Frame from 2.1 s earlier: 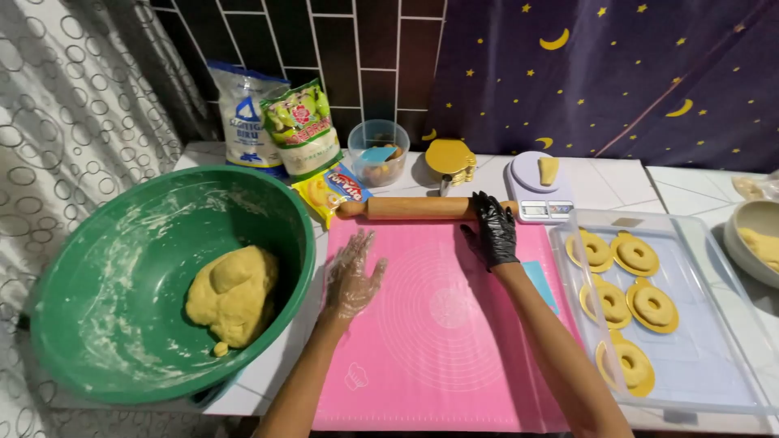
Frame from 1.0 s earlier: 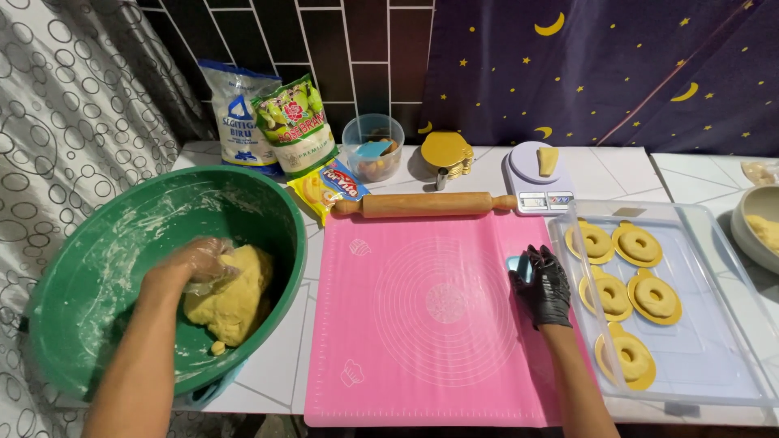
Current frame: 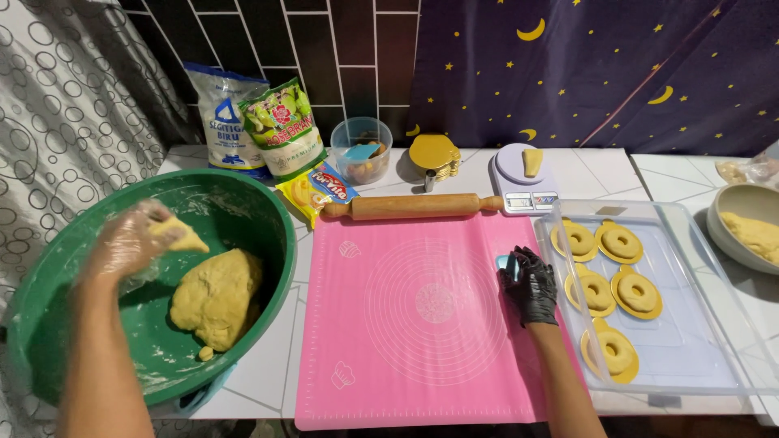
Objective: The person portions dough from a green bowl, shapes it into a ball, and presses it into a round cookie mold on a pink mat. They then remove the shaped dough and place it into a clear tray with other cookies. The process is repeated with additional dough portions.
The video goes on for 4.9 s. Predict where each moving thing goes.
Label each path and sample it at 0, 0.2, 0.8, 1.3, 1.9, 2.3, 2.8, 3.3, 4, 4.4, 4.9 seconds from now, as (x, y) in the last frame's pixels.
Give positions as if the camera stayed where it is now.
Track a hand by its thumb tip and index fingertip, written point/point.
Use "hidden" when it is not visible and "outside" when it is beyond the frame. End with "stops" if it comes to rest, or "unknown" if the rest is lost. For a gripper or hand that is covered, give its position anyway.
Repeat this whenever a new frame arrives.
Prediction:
blue plastic dough scraper: (508, 266) (512, 268) (514, 275) (512, 283) (512, 282) (497, 273) (489, 276) (480, 281) (430, 288) (417, 277) (419, 291)
hand-sized chunk of dough: (178, 235) (200, 192) (399, 293) (405, 289) (408, 292) (408, 292) (411, 294) (415, 293) (408, 301) (403, 307) (399, 301)
left hand: (176, 233)/(172, 223) (192, 192)/(191, 167) (394, 300)/(393, 279) (416, 302)/(407, 278) (417, 303)/(414, 285) (416, 305)/(409, 282) (411, 305)/(411, 284) (420, 304)/(422, 293) (420, 317)/(417, 301) (409, 313)/(409, 290) (412, 308)/(410, 293)
right hand: (503, 270)/(513, 252) (499, 276)/(526, 261) (495, 278)/(535, 253) (493, 290)/(529, 259) (485, 293)/(533, 250) (489, 286)/(517, 255) (514, 261)/(507, 251) (474, 281)/(487, 247) (429, 297)/(440, 274) (424, 302)/(434, 278) (426, 311)/(433, 288)

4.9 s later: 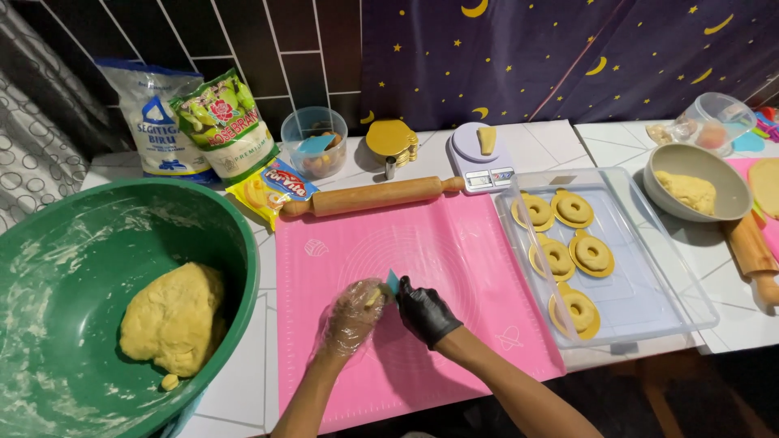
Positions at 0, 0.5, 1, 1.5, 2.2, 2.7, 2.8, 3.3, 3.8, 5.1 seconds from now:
blue plastic dough scraper: (393, 285) (417, 245) (430, 252) (437, 235) (437, 235) (437, 235) (437, 235) (430, 246) (421, 246) (408, 270)
tiny dough sliver: hidden (393, 257) (393, 257) (393, 252) (479, 140) stops
left hand: (387, 301)/(384, 286) (386, 298)/(381, 281) (388, 295)/(382, 286) (370, 286)/(371, 273) (345, 290)/(360, 267) (358, 274)/(360, 264) (358, 275)/(362, 265) (370, 289)/(361, 266) (387, 302)/(385, 281) (385, 299)/(380, 282)
right hand: (401, 301)/(405, 277) (418, 237)/(420, 244) (435, 248)/(449, 213) (395, 254)/(396, 247) (477, 138)/(490, 140) (508, 129)/(505, 118) (480, 146)/(477, 149) (418, 278)/(441, 237) (413, 273)/(442, 243) (414, 273)/(409, 248)

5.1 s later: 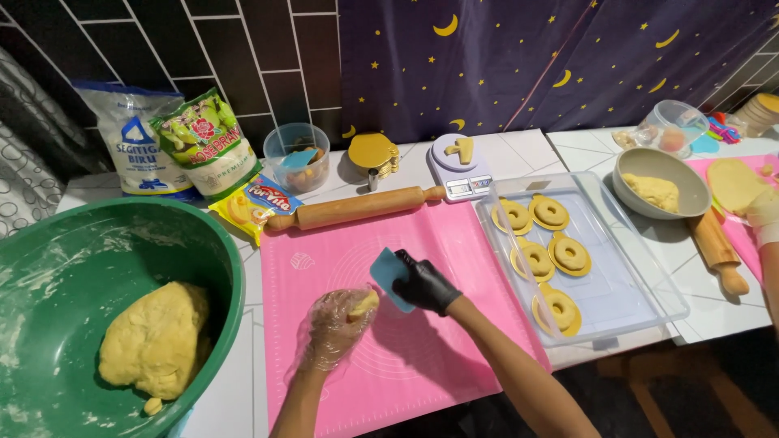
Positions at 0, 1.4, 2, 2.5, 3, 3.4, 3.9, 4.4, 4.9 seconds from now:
blue plastic dough scraper: (391, 277) (417, 255) (426, 261) stops
hand-sized chunk of dough: (363, 305) (364, 307) (359, 306) (359, 306) (360, 306) (360, 303) (157, 266) (132, 323) (132, 323)
tiny dough sliver: hidden (382, 284) (381, 255) (455, 156) (459, 164) stops
left hand: (371, 308)/(364, 291) (356, 303)/(332, 267) (343, 293)/(319, 266) (342, 295)/(313, 266) (373, 324)/(347, 272) (361, 317)/(361, 288) (172, 284)/(122, 229) (128, 291)/(108, 253) (335, 270)/(331, 256)
right hand: (398, 282)/(392, 257) (421, 259)/(431, 223) (388, 255)/(388, 255) (460, 160)/(462, 161) (473, 177)/(465, 173) (430, 253)/(423, 248) (428, 258)/(425, 251) (432, 257)/(424, 252) (426, 263)/(422, 254)

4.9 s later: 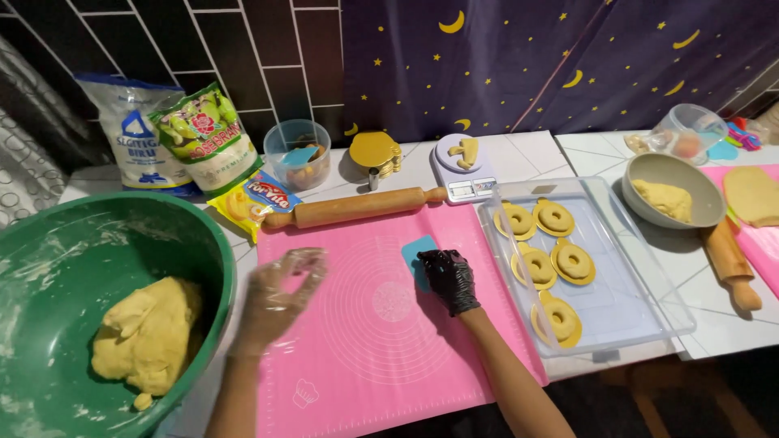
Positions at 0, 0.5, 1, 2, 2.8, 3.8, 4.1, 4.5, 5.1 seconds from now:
small dough portion: (470, 150) (470, 150) (464, 151) (460, 164) (359, 270) (362, 283) (369, 296) (371, 282) (368, 279)
left hand: (327, 269)/(324, 254) (329, 242)/(333, 242) (336, 241)/(337, 239) (334, 240)/(338, 242) (332, 243)/(335, 242) stops
right hand: (425, 263)/(421, 254) (428, 242)/(424, 235) (458, 166)/(458, 142) (444, 158)/(452, 171) (370, 244)/(359, 253) (333, 282)/(340, 271) (359, 264)/(362, 291) (378, 257)/(362, 261) (372, 253)/(349, 258)

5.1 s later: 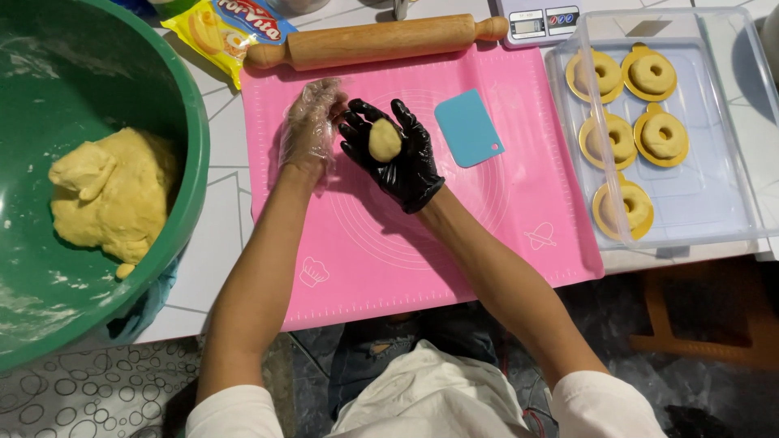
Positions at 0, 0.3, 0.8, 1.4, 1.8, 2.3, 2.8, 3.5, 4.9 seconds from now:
small dough portion: (385, 140) (393, 163) (382, 140) (386, 147) (365, 131) (358, 127) (371, 121) (382, 131) (393, 134)
right hand: (392, 102)/(359, 109) (393, 107)/(393, 158) (391, 107)/(370, 113) (393, 94)/(361, 106) (396, 104)/(374, 115) (386, 95)/(366, 117) (354, 124)/(356, 103) (398, 85)/(370, 87) (407, 85)/(381, 100)

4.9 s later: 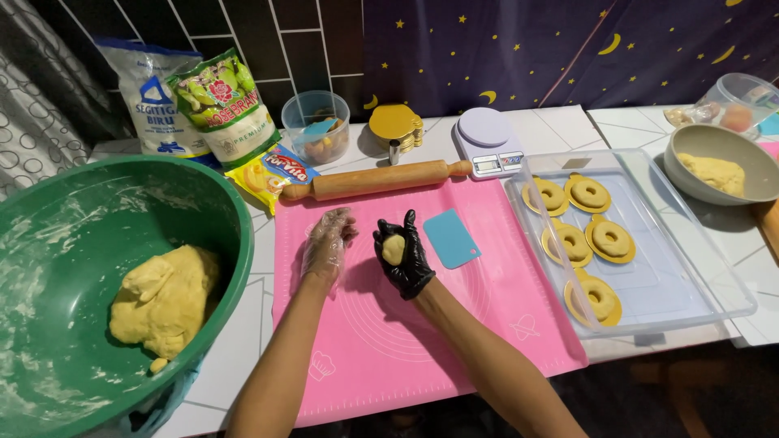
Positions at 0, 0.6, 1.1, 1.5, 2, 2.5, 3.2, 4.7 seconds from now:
small dough portion: (393, 249) (391, 248) (369, 251) (395, 248) (389, 232) (404, 259) (389, 238) (398, 252)
right hand: (403, 214)/(384, 225) (401, 213)/(372, 214) (372, 216)/(363, 228) (403, 215)/(390, 227) (397, 210)/(373, 221) (407, 216)/(404, 253) (400, 214)/(379, 217) (410, 215)/(398, 231)

